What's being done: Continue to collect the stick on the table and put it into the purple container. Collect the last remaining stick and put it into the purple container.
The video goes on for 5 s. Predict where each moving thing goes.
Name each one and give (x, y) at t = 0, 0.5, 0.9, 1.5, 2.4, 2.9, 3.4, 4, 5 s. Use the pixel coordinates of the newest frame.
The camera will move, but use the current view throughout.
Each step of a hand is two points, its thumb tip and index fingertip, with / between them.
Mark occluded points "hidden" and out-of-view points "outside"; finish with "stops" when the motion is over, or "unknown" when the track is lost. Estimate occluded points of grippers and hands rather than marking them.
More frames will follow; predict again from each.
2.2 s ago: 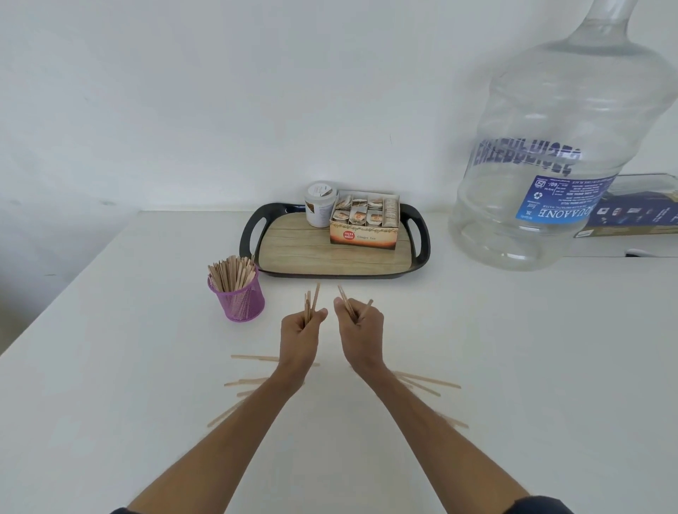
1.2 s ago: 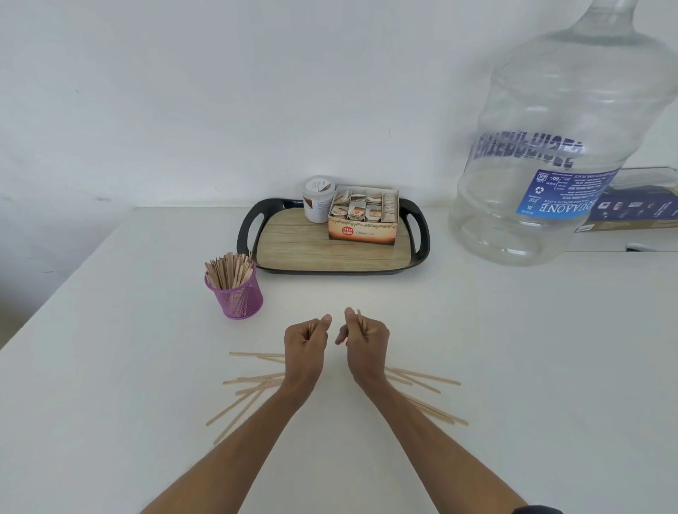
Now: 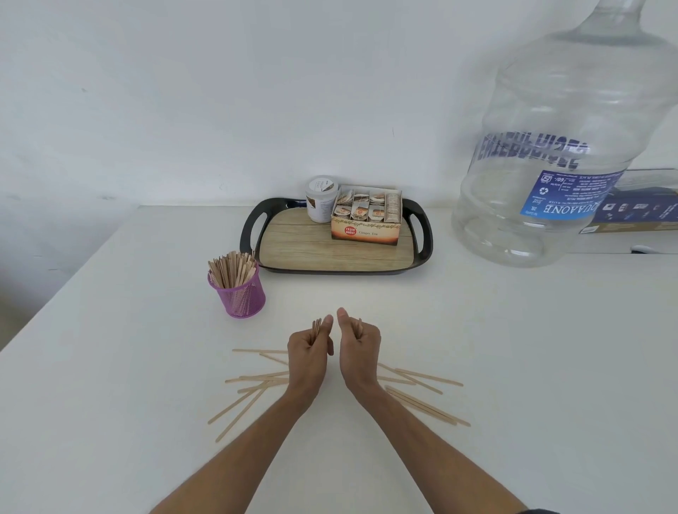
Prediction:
bunch of wooden sticks: (317, 327) (305, 326) (265, 289) (227, 261) hidden hidden hidden hidden hidden
bunch of wooden sticks: (358, 326) (358, 323) (307, 296) (244, 262) hidden hidden hidden hidden hidden
bunch of wooden sticks: (262, 382) (262, 382) (262, 382) (262, 382) (262, 382) (262, 382) (279, 383) (285, 381) (286, 375)
bunch of wooden sticks: (417, 387) (417, 387) (417, 387) (417, 387) (417, 387) (417, 387) (393, 394) (371, 390) (363, 393)
left hand: (328, 319)/(330, 355) (310, 309)/(330, 347) (255, 262)/(284, 265) (217, 233)/(234, 240) (249, 276)/(248, 265) (268, 396)/(278, 352) (259, 392)/(266, 385) (273, 374)/(273, 374) (272, 386)/(269, 382)
right hand: (342, 311)/(352, 346) (348, 304)/(329, 342) (326, 254)/(293, 269) (245, 231)/(230, 239) (267, 266)/(268, 265) (373, 356)/(368, 333) (406, 396)/(403, 376) (387, 379)/(386, 376) (392, 378)/(381, 375)

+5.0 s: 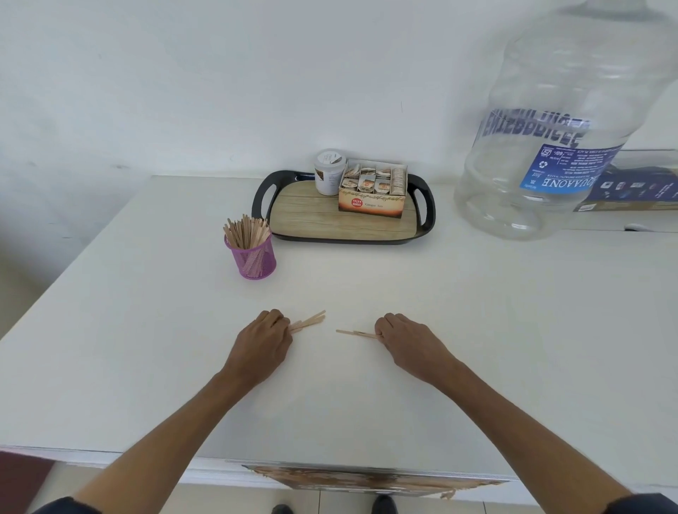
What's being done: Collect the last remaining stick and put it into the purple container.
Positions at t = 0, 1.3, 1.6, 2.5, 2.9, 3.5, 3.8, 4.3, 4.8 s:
bunch of wooden sticks: (298, 325) (297, 322) (298, 318) (295, 276) (295, 275) (310, 299) (308, 292) (312, 300) (310, 308)
bunch of wooden sticks: (369, 335) (370, 335) (368, 335) (393, 297) (400, 281) (386, 295) (388, 288) (388, 295) (384, 298)
left hand: (284, 336)/(282, 333) (265, 332)/(278, 329) (279, 325)/(282, 326) (288, 288)/(300, 290) (313, 269)/(296, 299) (324, 288)/(304, 320) (321, 278)/(305, 314) (330, 286)/(306, 314) (329, 289)/(323, 316)
right hand: (393, 332)/(383, 331) (391, 333)/(382, 330) (382, 337)/(380, 338) (392, 293)/(384, 296) (382, 277)/(392, 309) (369, 294)/(382, 322) stops

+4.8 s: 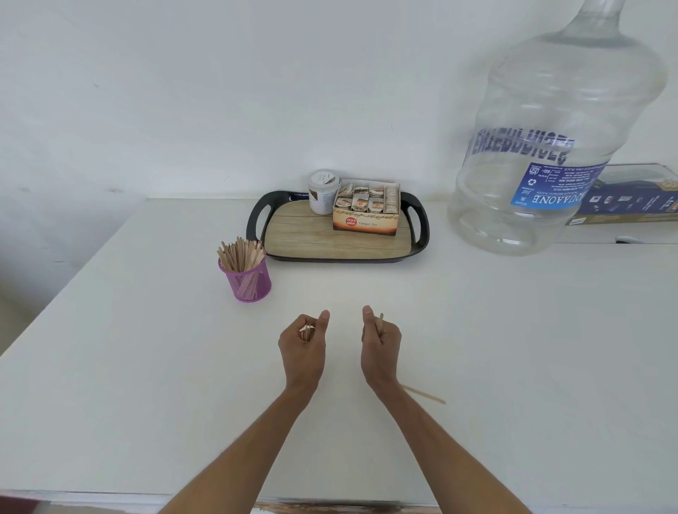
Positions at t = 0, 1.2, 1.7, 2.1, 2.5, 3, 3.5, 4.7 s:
bunch of wooden sticks: (306, 332) (299, 323) (303, 329) (310, 329) (303, 325) (298, 332) (300, 327) (269, 316)
bunch of wooden sticks: (379, 325) (390, 356) (386, 369) (396, 339) (397, 326) (376, 336) (379, 328) (344, 316)
single wooden stick: (420, 392) (420, 392) (417, 346) (414, 313) (406, 306) hidden hidden hidden
left hand: (324, 311)/(319, 340) (309, 310)/(317, 331) (314, 320)/(321, 341) (321, 322)/(326, 345) (314, 317)/(321, 341) (313, 314)/(330, 346) (316, 310)/(326, 345) (266, 289)/(296, 308)
right hand: (366, 310)/(379, 339) (382, 380)/(390, 373) (385, 376)/(390, 375) (391, 321)/(392, 326) (379, 303)/(397, 325) (368, 316)/(376, 353) (369, 307)/(377, 342) (350, 287)/(318, 304)

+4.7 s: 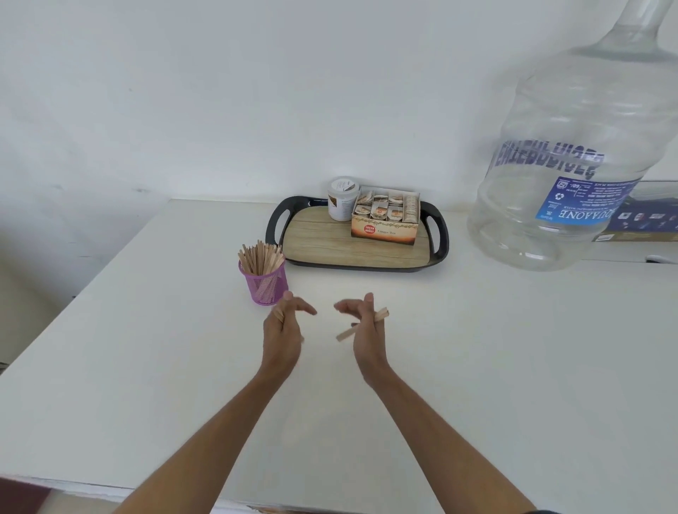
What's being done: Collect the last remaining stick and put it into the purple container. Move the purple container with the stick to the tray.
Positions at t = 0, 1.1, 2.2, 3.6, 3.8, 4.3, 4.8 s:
purple mesh container: (265, 281) (265, 281) (318, 236) (339, 287) (348, 274) (351, 291) (349, 289)
left hand: (286, 293)/(314, 314) (240, 221)/(251, 225) (262, 318)/(251, 293) (262, 319)/(251, 296) (262, 319)/(252, 296) (262, 319)/(251, 297) (263, 311)/(252, 294)
right hand: (369, 296)/(336, 311) (272, 223)/(270, 226) (300, 250)/(333, 228) (320, 302)/(352, 275) (327, 287)/(363, 262) (331, 307)/(366, 279) (321, 303)/(365, 279)

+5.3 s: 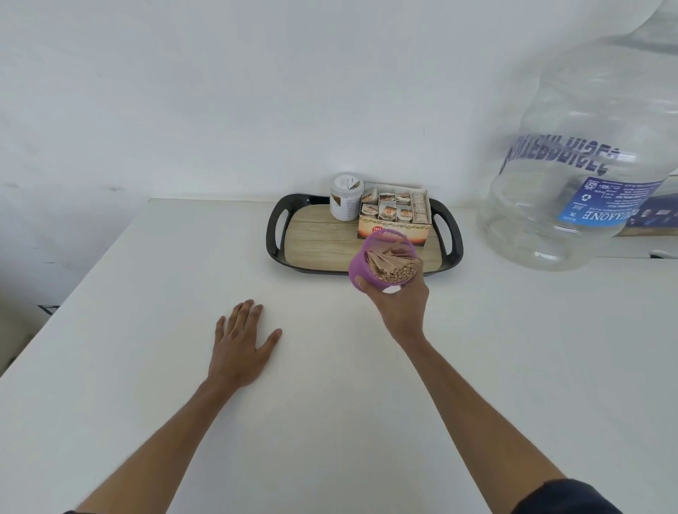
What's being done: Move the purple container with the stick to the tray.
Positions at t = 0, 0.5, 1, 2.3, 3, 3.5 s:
purple mesh container: (381, 263) (369, 286) (358, 296) (344, 249) (310, 212) (310, 194)
left hand: (275, 330)/(258, 306) (274, 330)/(257, 307) (275, 331)/(257, 307) (259, 296)/(240, 277) (260, 276)/(242, 258) (259, 276)/(243, 258)
right hand: (356, 281)/(393, 255) (347, 309)/(381, 277) (336, 312)/(378, 267) (322, 265)/(358, 240) (296, 227)/(325, 208) (301, 208)/(320, 201)

